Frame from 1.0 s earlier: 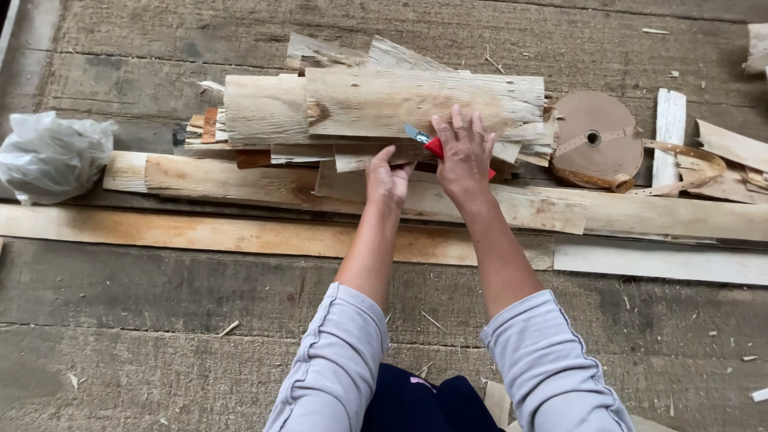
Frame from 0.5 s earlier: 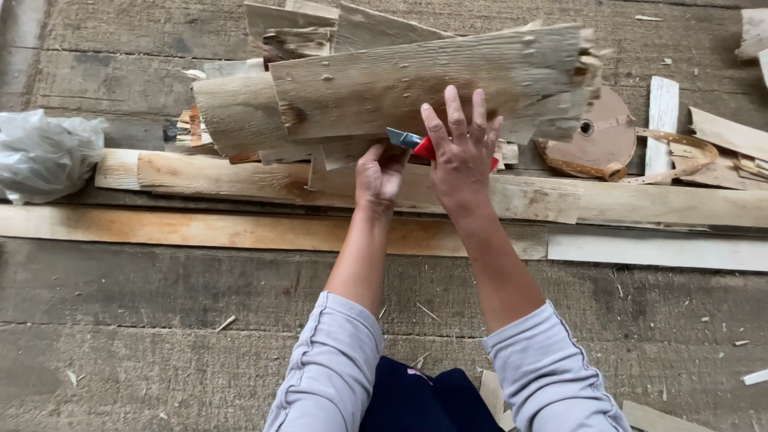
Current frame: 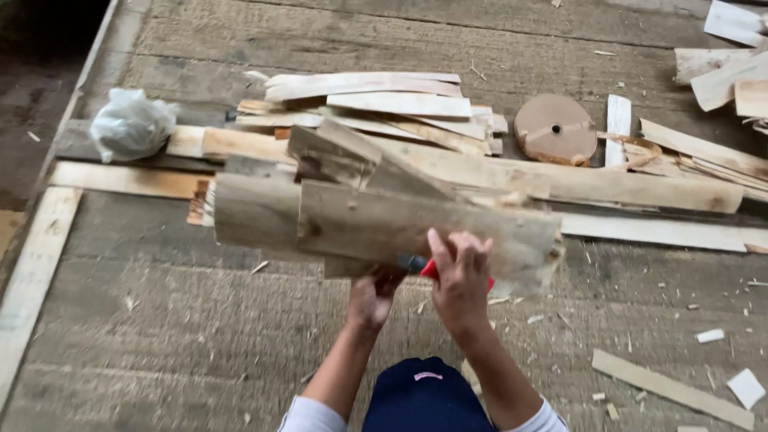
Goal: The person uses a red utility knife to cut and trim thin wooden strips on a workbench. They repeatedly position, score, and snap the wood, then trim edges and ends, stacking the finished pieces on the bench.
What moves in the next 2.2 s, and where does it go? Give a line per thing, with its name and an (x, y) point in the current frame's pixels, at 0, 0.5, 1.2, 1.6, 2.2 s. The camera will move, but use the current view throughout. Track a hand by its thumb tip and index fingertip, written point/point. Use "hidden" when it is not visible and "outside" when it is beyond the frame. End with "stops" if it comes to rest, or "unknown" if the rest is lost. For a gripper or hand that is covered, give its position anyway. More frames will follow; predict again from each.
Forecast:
red utility knife: (434, 269) (458, 410) (512, 379) (506, 367) (524, 350)
bundle of thin wooden veneer strips: (386, 222) (441, 351) (458, 346) (454, 343) (462, 344)
left hand: (388, 260)/(391, 248) (437, 382)/(441, 377) (441, 382)/(432, 364) (439, 380)/(421, 368) (467, 368)/(462, 369)
right hand: (432, 261)/(433, 231) (467, 408)/(454, 375) (502, 392)/(515, 351) (498, 377)/(509, 357) (523, 365)/(521, 338)

